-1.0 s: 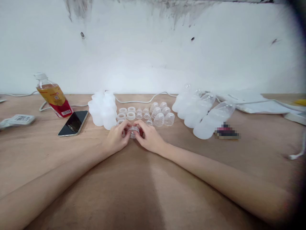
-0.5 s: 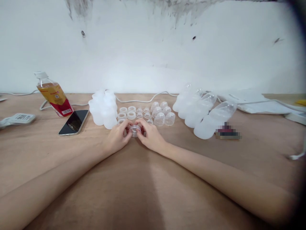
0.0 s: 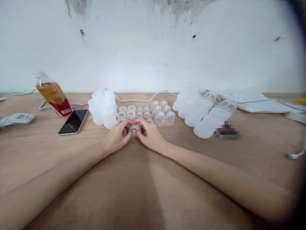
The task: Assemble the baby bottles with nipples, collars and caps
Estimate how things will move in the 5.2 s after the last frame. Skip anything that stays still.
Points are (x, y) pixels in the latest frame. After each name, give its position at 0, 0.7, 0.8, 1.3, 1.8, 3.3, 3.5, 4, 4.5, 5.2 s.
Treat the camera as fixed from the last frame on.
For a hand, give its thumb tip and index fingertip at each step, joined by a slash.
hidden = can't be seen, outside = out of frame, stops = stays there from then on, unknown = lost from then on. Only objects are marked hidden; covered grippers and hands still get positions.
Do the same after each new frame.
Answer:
clear collar with nipple: (134, 130) (135, 130) (134, 130) (137, 127) (136, 126) (150, 125) (149, 126) (149, 126) (147, 129) (148, 131)
frosted white baby bottle: (109, 118) (109, 118) (109, 118) (109, 118) (109, 118) (129, 129) (128, 130) (129, 130) (129, 132) (131, 134)
left hand: (131, 131)/(133, 127) (131, 130)/(133, 127) (131, 130)/(133, 128) (132, 134)/(138, 123) (114, 115)/(108, 100) (129, 134)/(127, 124) (128, 133)/(126, 125) (130, 135)/(128, 124) (130, 138)/(129, 126) (131, 140)/(130, 128)
right hand: (138, 131)/(134, 127) (139, 130)/(133, 127) (138, 130)/(133, 127) (134, 129)/(136, 111) (136, 132)/(138, 114) (146, 133)/(146, 119) (146, 134)/(144, 120) (148, 127)/(145, 117) (146, 126)/(145, 132) (150, 125)/(145, 120)

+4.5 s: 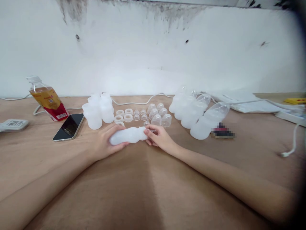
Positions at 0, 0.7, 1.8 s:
right hand: (143, 130)/(143, 135) (147, 129)/(142, 123) (141, 140)/(142, 134)

